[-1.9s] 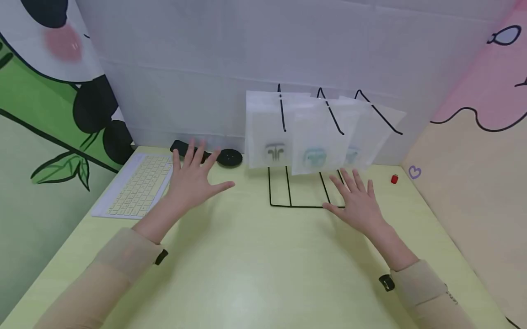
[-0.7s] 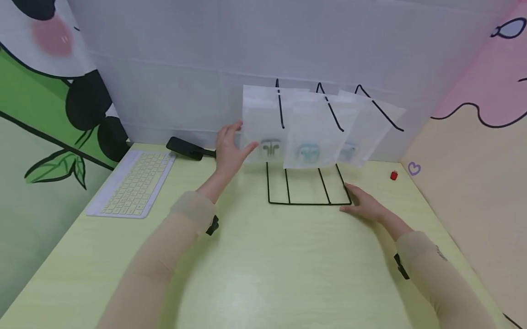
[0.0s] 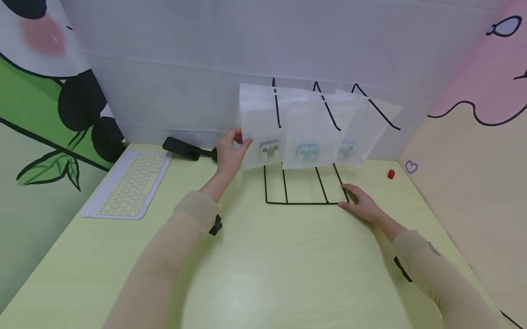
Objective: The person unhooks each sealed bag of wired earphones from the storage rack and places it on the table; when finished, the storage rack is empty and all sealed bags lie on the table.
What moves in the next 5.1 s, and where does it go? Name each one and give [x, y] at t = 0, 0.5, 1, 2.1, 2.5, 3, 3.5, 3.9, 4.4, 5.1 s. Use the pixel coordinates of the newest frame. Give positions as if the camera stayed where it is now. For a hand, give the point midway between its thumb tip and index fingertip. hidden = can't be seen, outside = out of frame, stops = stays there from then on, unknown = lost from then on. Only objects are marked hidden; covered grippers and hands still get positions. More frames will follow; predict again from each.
sealed bag with black earphones: [263, 127] [263, 130] [261, 132] [256, 146] [252, 152] [249, 159] [240, 168] [225, 172] [205, 177] [186, 191]
left hand: [242, 137] [238, 138] [238, 140] [236, 142] [233, 147] [227, 157] [218, 167] [200, 171] [178, 173] [160, 176]

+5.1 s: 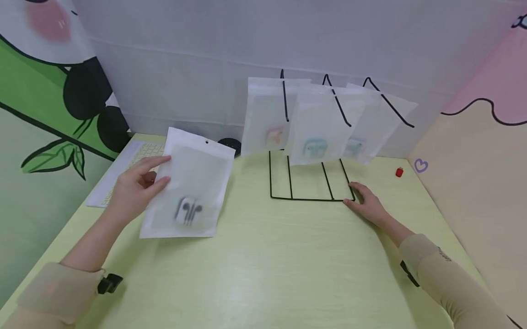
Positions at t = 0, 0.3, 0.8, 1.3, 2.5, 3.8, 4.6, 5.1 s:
left hand: [164, 169] [167, 175] [170, 186] [169, 185] [177, 161] [243, 114] [247, 119] [248, 120]

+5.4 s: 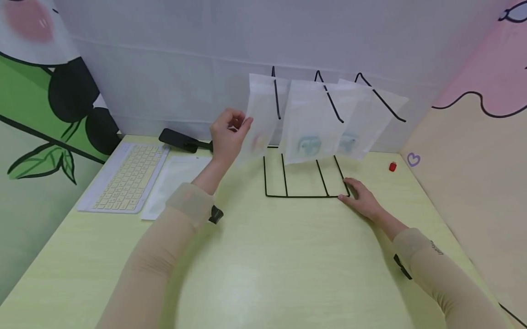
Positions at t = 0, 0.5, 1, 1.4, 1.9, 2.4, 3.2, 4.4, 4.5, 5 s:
sealed bag with pink earphones: [262, 119] [260, 123] [258, 128] [257, 132] [255, 137] [249, 147] [246, 157] [209, 179] [205, 183] [194, 194]
left hand: [241, 120] [238, 123] [238, 127] [237, 133] [237, 137] [231, 144] [223, 153] [185, 168] [184, 172] [168, 197]

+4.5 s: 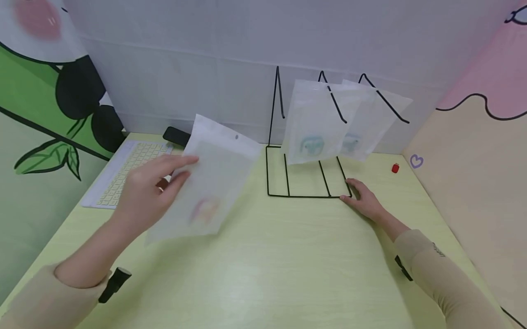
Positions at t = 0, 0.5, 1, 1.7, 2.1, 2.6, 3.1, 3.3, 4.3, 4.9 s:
sealed bag with pink earphones: [209, 180] [198, 191] [175, 217] [168, 256] [157, 273] [154, 279] [159, 277] [142, 266] stops
left hand: [188, 170] [173, 193] [143, 213] [142, 237] [132, 251] [132, 260] [137, 256] [139, 243] [249, 149] [286, 123]

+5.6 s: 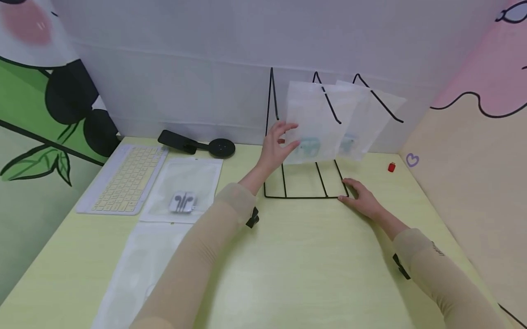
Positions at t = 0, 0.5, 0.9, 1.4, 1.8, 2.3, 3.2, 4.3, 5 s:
sealed bag with teal earphones: [315, 125] [314, 128] [311, 133] [307, 134] [306, 135] [304, 139] [301, 146] [297, 155] [278, 174]
left hand: [292, 134] [288, 135] [286, 136] [282, 134] [281, 134] [279, 134] [279, 138] [274, 148] [255, 170]

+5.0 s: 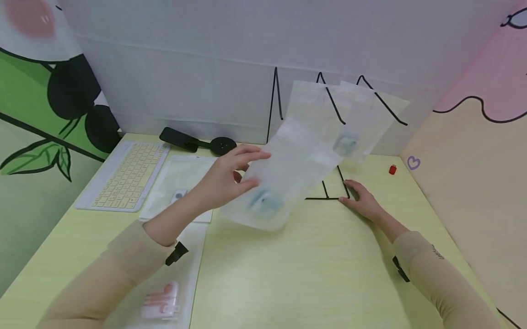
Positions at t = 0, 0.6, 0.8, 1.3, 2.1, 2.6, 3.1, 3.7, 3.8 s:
sealed bag with teal earphones: [282, 175] [250, 192] [247, 204] [246, 235] [239, 251] stops
left hand: [258, 169] [225, 183] [221, 195] [218, 223] [212, 242] [211, 248] [222, 211] [268, 163] [274, 157]

